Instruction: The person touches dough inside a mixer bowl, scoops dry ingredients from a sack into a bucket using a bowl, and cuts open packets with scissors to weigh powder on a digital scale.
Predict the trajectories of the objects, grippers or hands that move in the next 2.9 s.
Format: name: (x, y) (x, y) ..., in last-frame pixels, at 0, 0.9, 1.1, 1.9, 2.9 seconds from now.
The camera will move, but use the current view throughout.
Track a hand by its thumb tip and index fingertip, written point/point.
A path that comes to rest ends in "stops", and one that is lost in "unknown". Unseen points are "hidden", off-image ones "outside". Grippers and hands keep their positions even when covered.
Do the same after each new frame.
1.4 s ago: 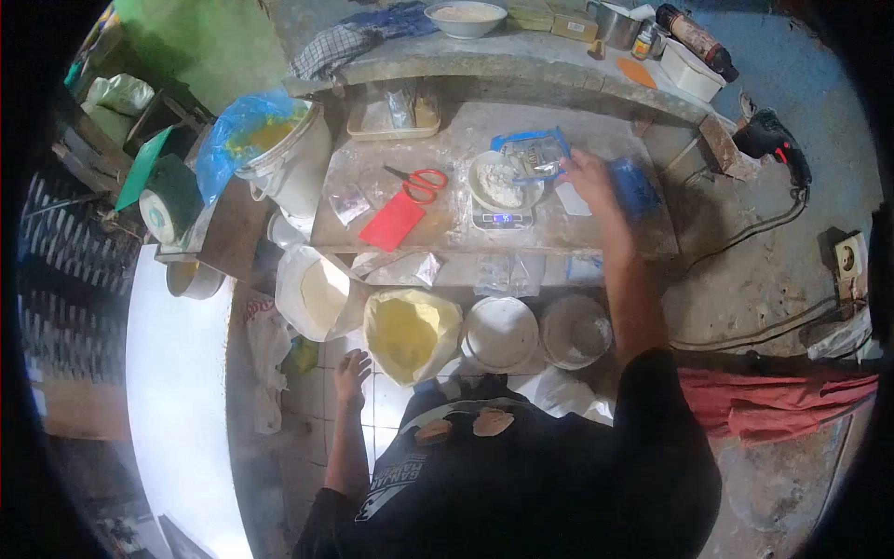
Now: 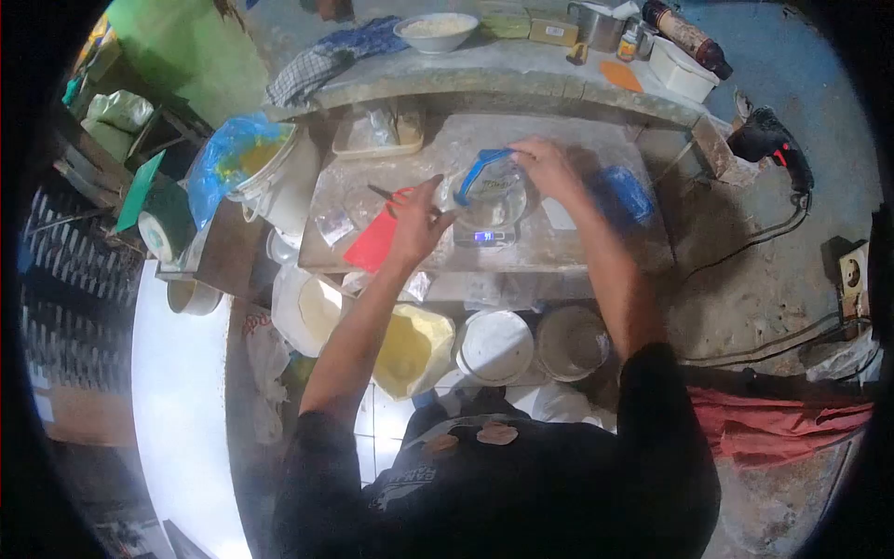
clear plastic pouch with blue top: (490, 183) (490, 164) (473, 157) (394, 203) (398, 197)
left hand: (451, 214)/(438, 185) (473, 179)/(475, 180) (466, 174)/(471, 175) (386, 228)/(397, 222) (391, 220)/(401, 214)
right hand: (517, 156)/(512, 148) (518, 171)/(523, 155) (522, 178)/(523, 166) (498, 204)/(501, 201) (482, 183)/(481, 182)

